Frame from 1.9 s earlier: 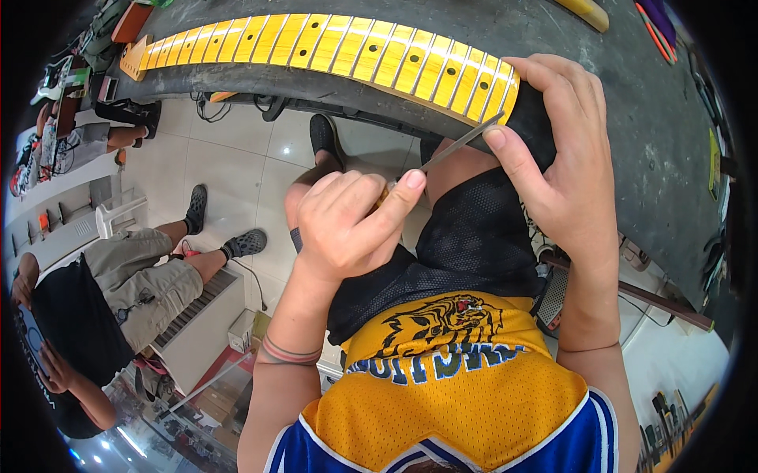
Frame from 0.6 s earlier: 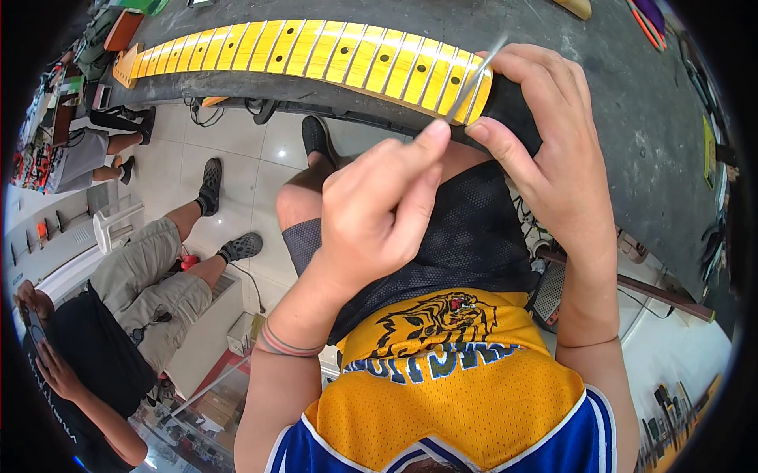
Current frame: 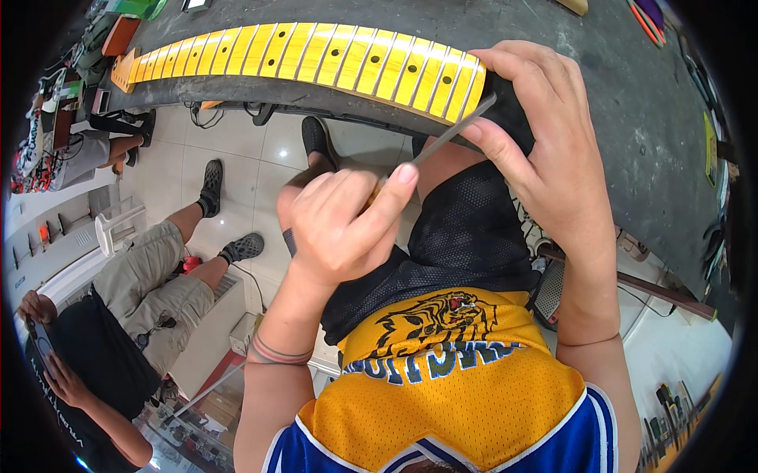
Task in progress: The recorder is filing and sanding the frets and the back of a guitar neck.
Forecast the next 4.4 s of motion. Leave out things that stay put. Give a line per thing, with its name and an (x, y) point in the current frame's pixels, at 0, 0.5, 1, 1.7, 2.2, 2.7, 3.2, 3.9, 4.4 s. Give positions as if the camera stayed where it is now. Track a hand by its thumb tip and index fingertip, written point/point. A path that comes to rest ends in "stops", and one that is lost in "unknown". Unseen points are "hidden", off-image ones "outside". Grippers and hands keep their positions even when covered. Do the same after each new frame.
metal file with wooden handle: (420, 157) (416, 166) (434, 127) (445, 124) (431, 147) (417, 152) (435, 104) (391, 169) (417, 116)
left hand: (383, 184)/(410, 156) (383, 196)/(410, 170) (419, 181)/(430, 137) (429, 185)/(432, 134) (399, 180)/(426, 150) (387, 181)/(412, 154) (423, 156)/(428, 111) (370, 189)/(390, 171) (390, 155)/(383, 105)

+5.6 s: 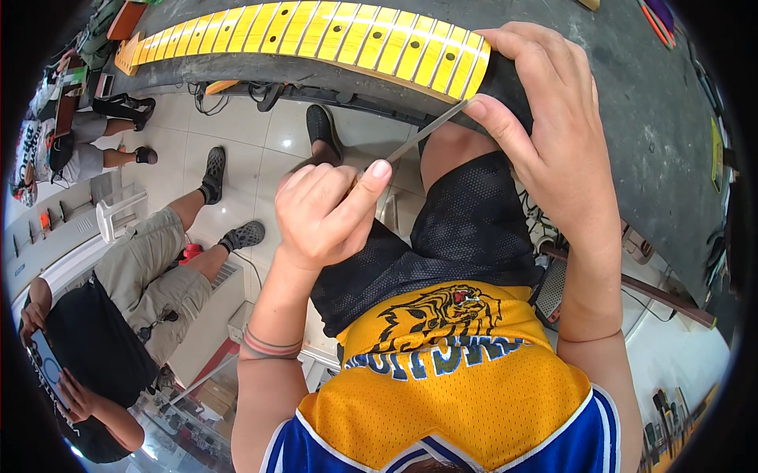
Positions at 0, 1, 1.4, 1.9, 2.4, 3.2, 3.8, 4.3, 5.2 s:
yellow maple guitar neck: (308, 30) (395, 55) (403, 54) (398, 56) (399, 58) (399, 56) (403, 53) (420, 62) (228, 32)
metal file with wooden handle: (394, 156) (434, 143) (447, 136) (469, 72) (450, 180) (453, 177) (456, 158) (490, 128) (376, 196)
left hand: (371, 180)/(392, 157) (420, 160)/(434, 125) (441, 160)/(432, 109) (457, 134)/(459, 93) (441, 211)/(441, 156) (448, 197)/(446, 145) (440, 182)/(446, 127) (475, 206)/(459, 141) (377, 216)/(371, 209)
right hand: (472, 97)/(485, 33) (479, 88)/(496, 32) (479, 90)/(490, 34) (474, 94)/(492, 37) (472, 93)/(490, 36) (477, 94)/(488, 35) (471, 96)/(485, 30) (510, 118)/(532, 58) (472, 74)/(484, 16)

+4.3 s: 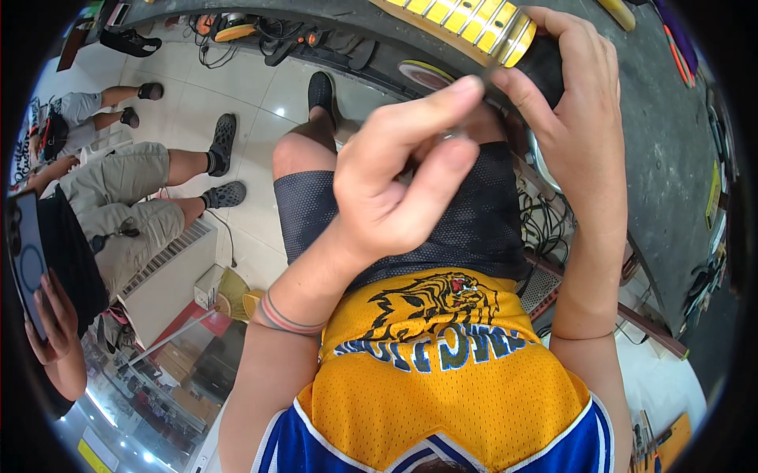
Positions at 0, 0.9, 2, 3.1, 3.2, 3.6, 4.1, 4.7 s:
yellow maple guitar neck: (426, 12) outside outside stops
metal file with wooden handle: (486, 78) (350, 171) (572, 192) hidden hidden hidden hidden hidden
left hand: (461, 146)/(452, 73) (356, 179)/(352, 172) (454, 414)/(449, 274) unknown
right hand: (506, 76)/(533, 20) (475, 36)/outside (572, 163)/(564, 135) unknown

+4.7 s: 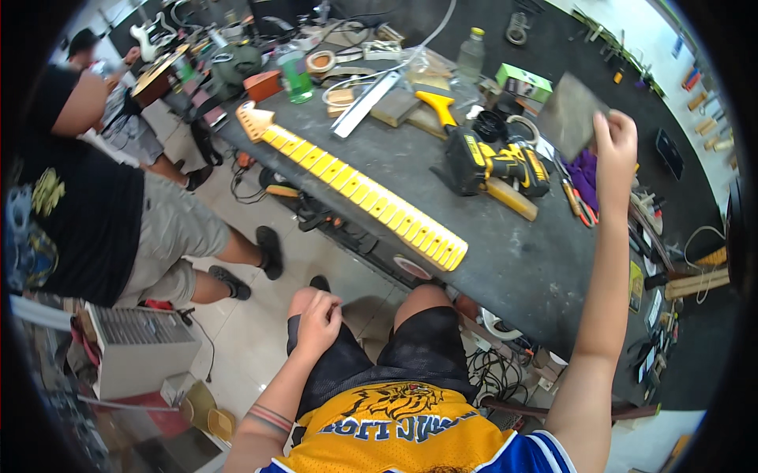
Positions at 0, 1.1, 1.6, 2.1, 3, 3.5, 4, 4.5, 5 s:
yellow maple guitar neck: (353, 186) (353, 186) (353, 186) (344, 179) (387, 204) (398, 212) (392, 210) (410, 217) (406, 206)
gray-green sanding sponge: (571, 116) (276, 265) (287, 272) (312, 266) (455, 269) (391, 212) (433, 251) (355, 200) (374, 210)
left hand: (338, 307)/(339, 300) (235, 259)/(285, 240) (269, 275)/(283, 246) (326, 283)/(302, 243) (442, 286)/(453, 247) (404, 254)/(412, 213) (415, 267)/(426, 230) (367, 220)/(357, 180) (389, 237)/(384, 186)
right hand: (594, 112)/(599, 114) (429, 367)/(430, 359) (424, 308)/(422, 298) (411, 245)/(422, 207) (482, 291)/(485, 264) (485, 297)/(486, 261) (485, 295)/(485, 258) (509, 296)/(505, 262) (495, 281)/(495, 252)

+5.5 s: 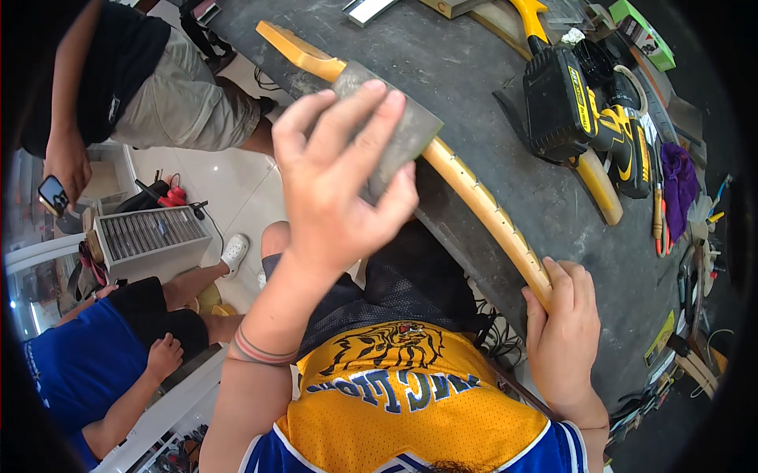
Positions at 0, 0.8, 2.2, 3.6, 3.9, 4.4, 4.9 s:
yellow maple guitar neck: (436, 154) (428, 139) (433, 132) (424, 141) stops
gray-green sanding sponge: (381, 128) (450, 208) (427, 155) (342, 96) stops
left hand: (404, 186)/(425, 119) (431, 233)/(468, 177) (407, 177)/(416, 105) (358, 130)/(356, 60) (362, 133)/(362, 64) (363, 131)/(365, 66) (359, 135)/(356, 68)

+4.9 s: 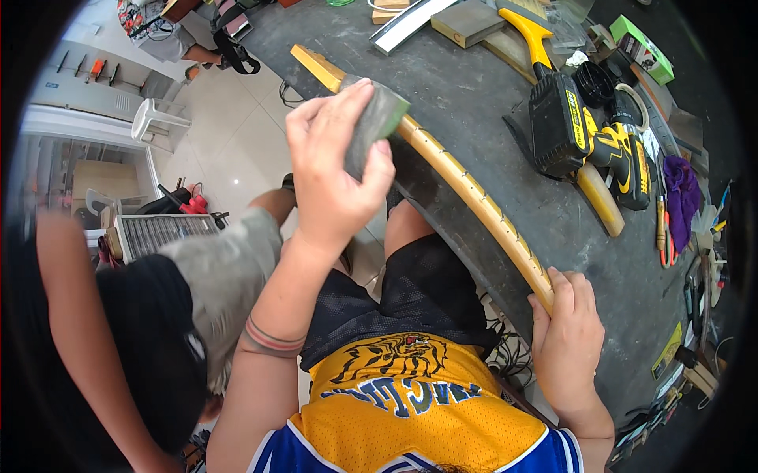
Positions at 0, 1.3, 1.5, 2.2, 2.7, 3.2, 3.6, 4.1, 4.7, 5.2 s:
yellow maple guitar neck: (441, 162) (440, 158) (439, 149) (431, 145) (426, 139) (417, 137) (426, 141) (427, 146) (427, 145) (437, 147)
gray-green sanding sponge: (371, 123) (344, 154) (325, 164) (372, 136) (419, 170) (444, 193) (441, 183) (472, 212) (477, 215) (405, 144)
left hand: (384, 153)/(383, 95) (300, 151)/(338, 90) (259, 163)/(319, 104) (387, 164)/(388, 103) (416, 215)/(440, 156) (435, 239)/(468, 184) (430, 231)/(464, 178) (453, 262)/(493, 208) (461, 264)/(496, 216) (398, 186)/(423, 130)
right hand: (537, 303)/(552, 269) (535, 298)/(552, 263) (532, 285)/(549, 248) (531, 273)/(544, 236) (532, 277)/(545, 237) (531, 277)/(539, 239) (534, 277)/(547, 238) stops

